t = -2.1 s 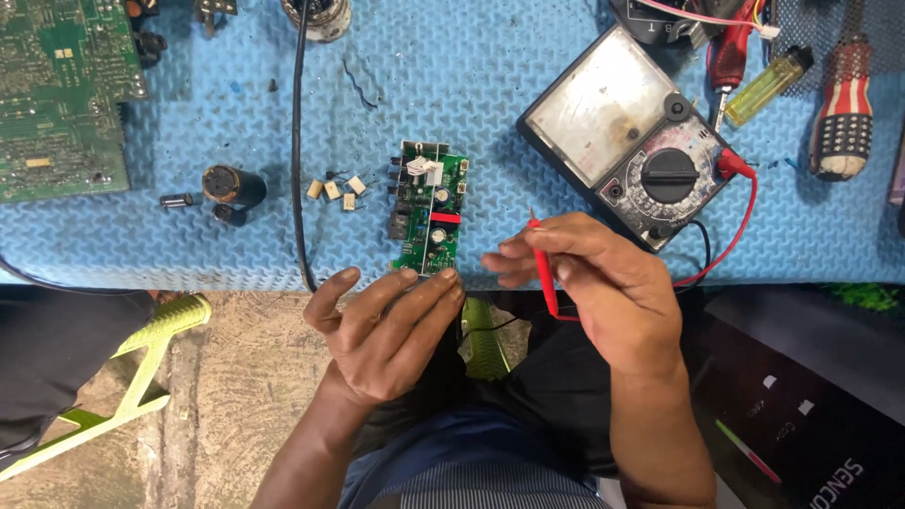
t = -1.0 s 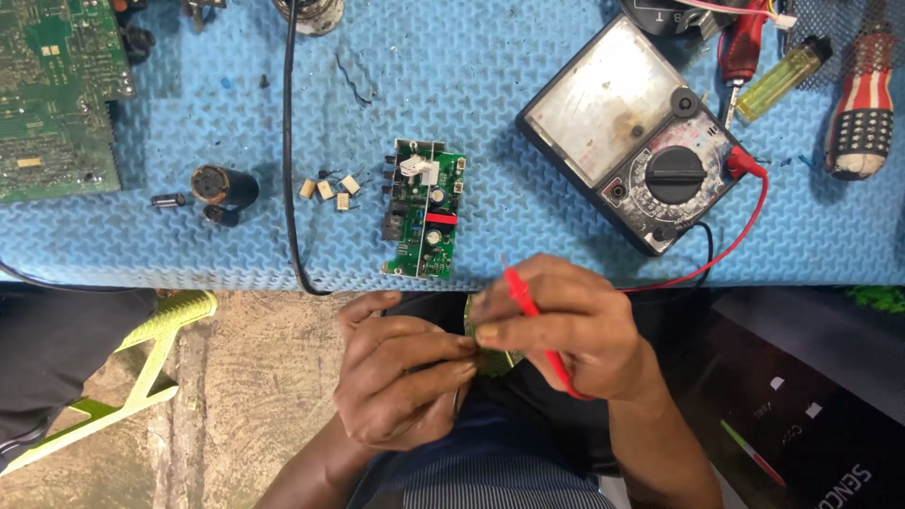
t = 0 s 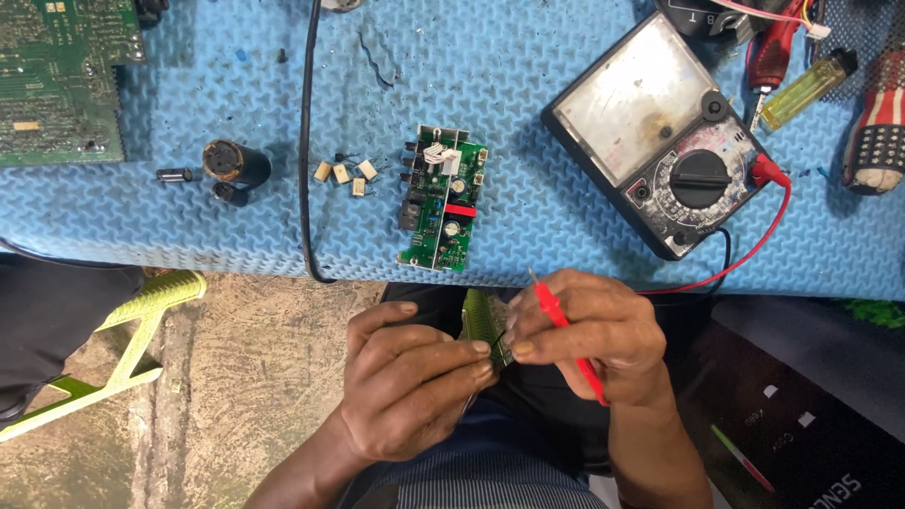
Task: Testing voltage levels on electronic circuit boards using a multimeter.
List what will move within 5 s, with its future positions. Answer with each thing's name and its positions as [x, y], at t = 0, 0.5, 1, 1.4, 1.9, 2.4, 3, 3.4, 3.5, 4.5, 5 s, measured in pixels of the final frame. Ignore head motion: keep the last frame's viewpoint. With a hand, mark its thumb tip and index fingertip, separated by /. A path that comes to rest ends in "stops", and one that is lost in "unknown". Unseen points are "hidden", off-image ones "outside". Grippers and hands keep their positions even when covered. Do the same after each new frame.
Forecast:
small green circuit board with red transformer: [443, 199] [443, 199] [442, 200] [438, 198] [435, 199] [446, 203] [461, 197] stops
red multimeter probe: [567, 334] [576, 257] [563, 252] [561, 254] [558, 259] [564, 263] [569, 275] [563, 270] stops
black multimeter probe with lead: [488, 368] [452, 318] [462, 305] [465, 302] [459, 296] [442, 300] [450, 301] stops
left hand: [483, 376]/[489, 368] [454, 286]/[452, 283] [459, 269]/[460, 273] [462, 268]/[462, 269] [457, 270]/[460, 267] [444, 286]/[451, 267] [458, 273]/[459, 268] stops
right hand: [525, 357]/[520, 351] [555, 259]/[532, 216] [533, 253]/[532, 238] [529, 258]/[542, 251] [532, 273]/[537, 254] [538, 273]/[543, 257] stops

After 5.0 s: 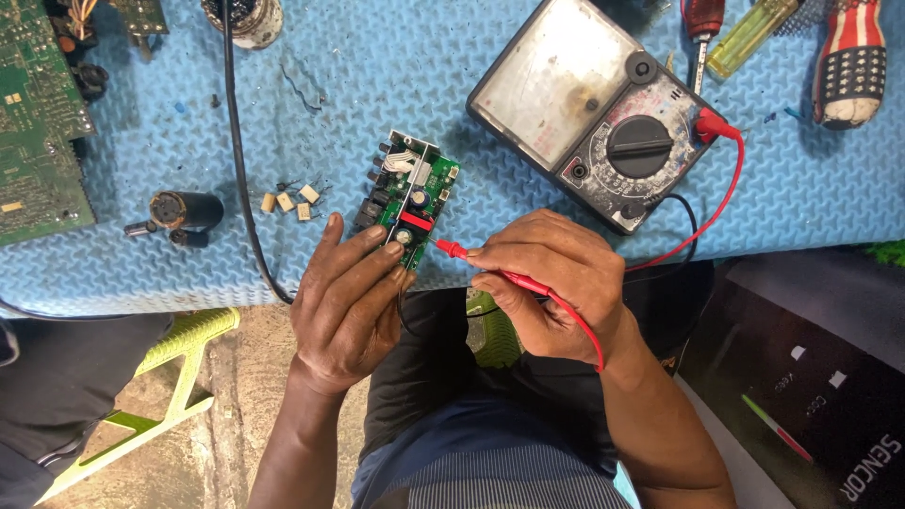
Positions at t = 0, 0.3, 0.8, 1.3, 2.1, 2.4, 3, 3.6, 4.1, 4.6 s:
red multimeter probe: [492, 267] [491, 267] [491, 266] [490, 267] [476, 267] [474, 267] [470, 269] [471, 269] [471, 269] [480, 266]
right hand: [476, 273]/[474, 261] [476, 272]/[473, 260] [474, 271]/[474, 259] [473, 270]/[471, 260] [457, 274]/[459, 264] [456, 272]/[457, 262] [457, 272]/[449, 263] [458, 270]/[448, 263] [456, 268]/[446, 264] [468, 265]/[462, 263]

